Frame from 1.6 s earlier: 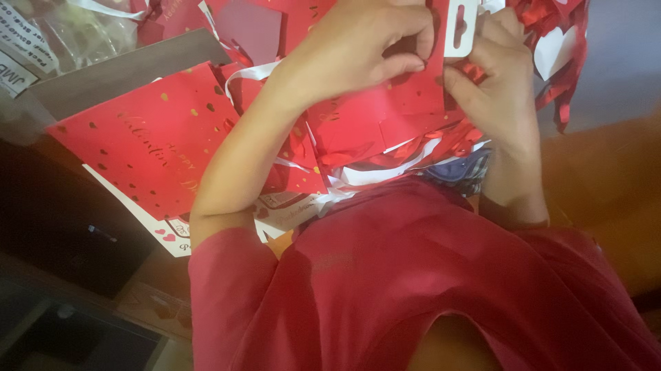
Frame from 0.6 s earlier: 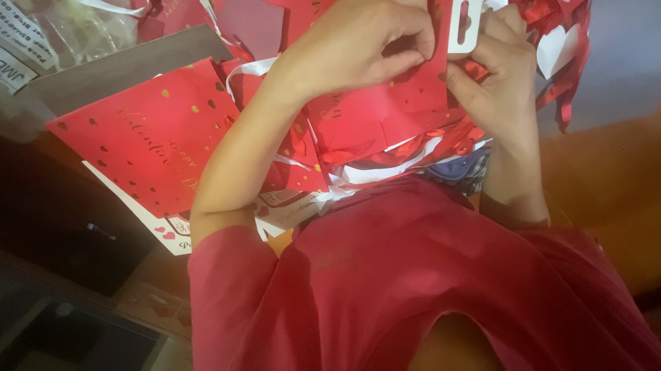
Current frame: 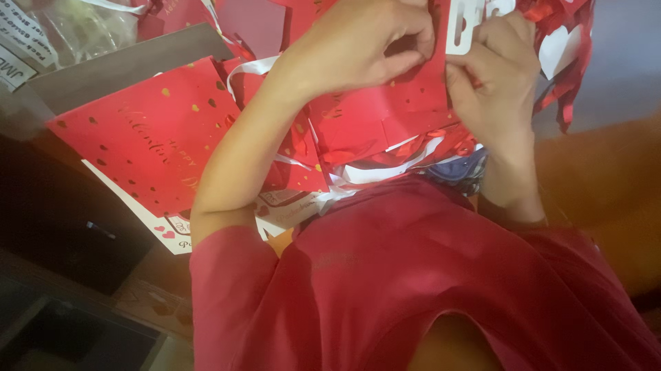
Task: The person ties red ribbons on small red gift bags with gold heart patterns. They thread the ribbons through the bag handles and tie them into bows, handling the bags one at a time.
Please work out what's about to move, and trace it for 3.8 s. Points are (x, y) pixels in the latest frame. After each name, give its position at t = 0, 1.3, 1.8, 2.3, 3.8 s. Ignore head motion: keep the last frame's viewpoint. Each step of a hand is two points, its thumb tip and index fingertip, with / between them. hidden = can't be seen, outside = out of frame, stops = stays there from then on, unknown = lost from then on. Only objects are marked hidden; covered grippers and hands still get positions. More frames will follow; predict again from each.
small red gift bag with gold hearts: (419, 58) (424, 47) stops
right hand: (454, 71)/(447, 60) (445, 67)/(452, 42) (444, 61)/(456, 31) (492, 19)/outside outside/(492, 3)

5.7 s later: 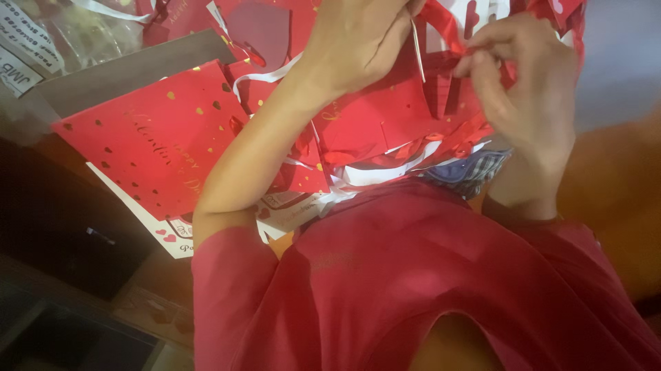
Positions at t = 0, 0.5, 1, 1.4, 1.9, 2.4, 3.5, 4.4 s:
small red gift bag with gold hearts: (434, 64) (437, 64) (446, 68) (457, 64) (456, 64) (434, 62) (426, 59) (419, 56)
left hand: (396, 15)/(414, 4) (414, 44)/(430, 28) (422, 33)/(447, 9) (424, 13)/(427, 1) (406, 42)/(463, 11) (421, 9)/outside (424, 13)/(388, 18) (421, 14)/(390, 2)
right hand: (488, 55)/(483, 50) (439, 56)/(438, 54) (475, 68)/(464, 61) (508, 44)/(509, 19) (494, 16)/(517, 1) (463, 50)/(469, 27) (530, 50)/(533, 39) (504, 5)/(514, 17)

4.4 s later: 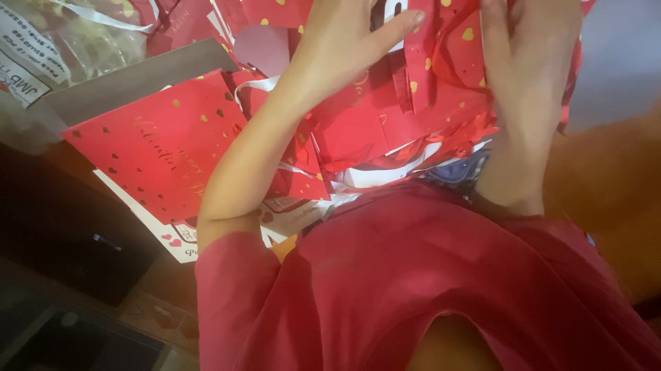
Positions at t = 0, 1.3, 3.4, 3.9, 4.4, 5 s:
small red gift bag with gold hearts: (413, 57) (415, 55) (413, 57) (416, 55) (422, 56) (426, 58)
red satin ribbon: (444, 46) (439, 12) hidden (429, 36) (431, 53) (493, 10)
left hand: (414, 16)/(384, 6) outside/(384, 22) (410, 14)/(384, 11) outside/(393, 9) (419, 15)/(413, 13) outside
right hand: (495, 6)/(506, 17) (449, 38)/(455, 42) unknown

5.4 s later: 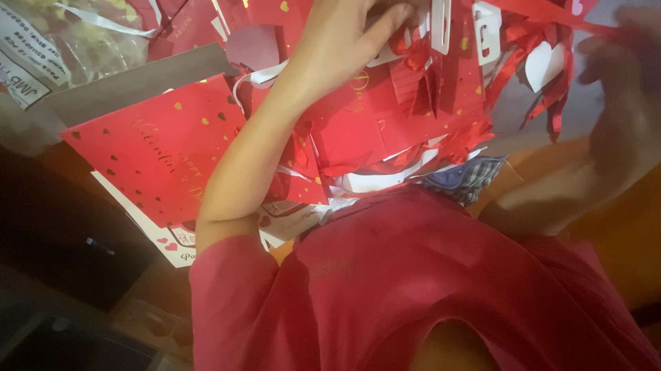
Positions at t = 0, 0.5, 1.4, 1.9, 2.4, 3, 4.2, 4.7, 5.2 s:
red satin ribbon: (547, 14) (524, 55) (476, 61) (535, 10) (602, 2) (597, 11) (451, 49) (443, 49) (439, 48)
left hand: (398, 7)/(399, 3) (401, 13)/(408, 12) (399, 12)/(404, 12) (394, 13)/(403, 12) (394, 11)/(407, 3) (397, 14)/(412, 10) (421, 53)/(412, 41) (425, 50)/(415, 38) (425, 45)/(415, 37)
right hand: (608, 59)/(608, 39) (541, 45)/(568, 5) (506, 2)/(507, 7) (577, 63)/(582, 46) (597, 55)/(610, 30) (600, 74)/(610, 58) (462, 61)/(460, 51) (457, 60)/(458, 54) (445, 60)/(459, 46)

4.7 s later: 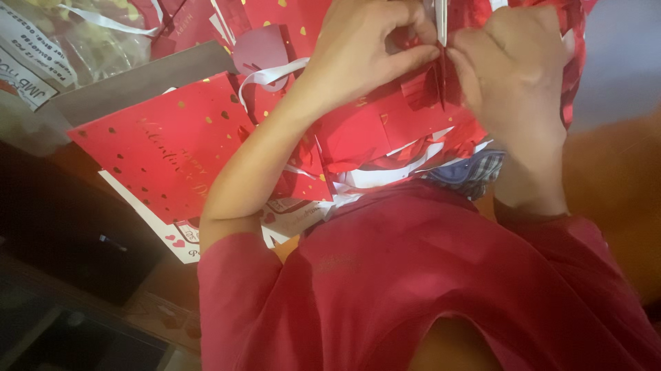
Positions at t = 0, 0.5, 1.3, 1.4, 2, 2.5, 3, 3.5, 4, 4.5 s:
small red gift bag with gold hearts: (431, 66) (431, 64) (442, 53) (442, 53) (439, 52) (454, 49) (462, 62) (462, 39) (362, 15) (331, 12)
small red gift bag with gold hearts: (467, 70) (467, 70) (467, 70) (467, 70) (467, 70) (467, 70) (467, 70) (467, 70) (467, 70) (442, 71)
red satin ribbon: (450, 49) (446, 50) (405, 10) (400, 10) (414, 40) (450, 53) (475, 63) (503, 79) hidden hidden
left hand: (431, 52)/(421, 40) (430, 46)/(421, 38) outside/(340, 1) outside/(339, 10) (369, 104)/(358, 101) (391, 12)/outside (422, 70)/(445, 67) (435, 57)/(482, 44) (444, 92)/(485, 62) (423, 37)/(450, 14)
right hand: (465, 60)/(466, 55) (451, 61)/(466, 48) (473, 56)/outside (472, 58)/outside (461, 56)/(450, 3) (483, 32)/(468, 14) (495, 35)/(477, 23) (509, 49)/outside (367, 126)/(360, 84) (499, 63)/(490, 54)

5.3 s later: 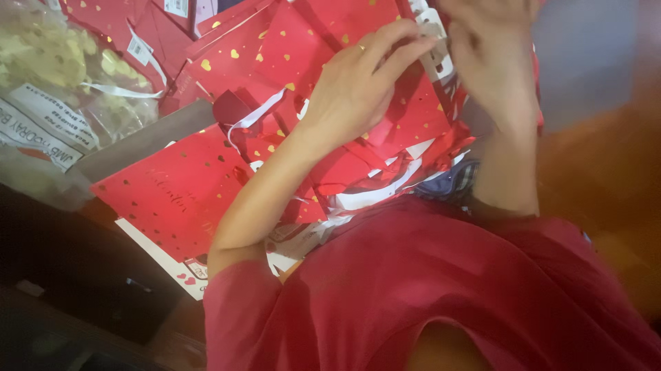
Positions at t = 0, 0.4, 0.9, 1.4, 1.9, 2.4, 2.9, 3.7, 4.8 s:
red satin ribbon: hidden hidden (459, 36) (413, 42) (424, 44) (421, 49) (464, 54) (451, 70) hidden
left hand: (382, 78)/(424, 40) (393, 75)/(418, 63) (404, 79)/(421, 47) (413, 72)/(402, 38) (394, 73)/(403, 75) (393, 64)/(406, 34) (399, 59)/(405, 32) (399, 65)/(415, 45) (397, 101)/(398, 69)
right hand: (468, 29)/(446, 5) (468, 35)/(432, 12) (488, 45)/(469, 4) (428, 69)/(416, 17) (479, 43)/outside (455, 62)/(459, 36) (449, 49)/(447, 40) (461, 71)/(462, 67) (435, 95)/(433, 90)

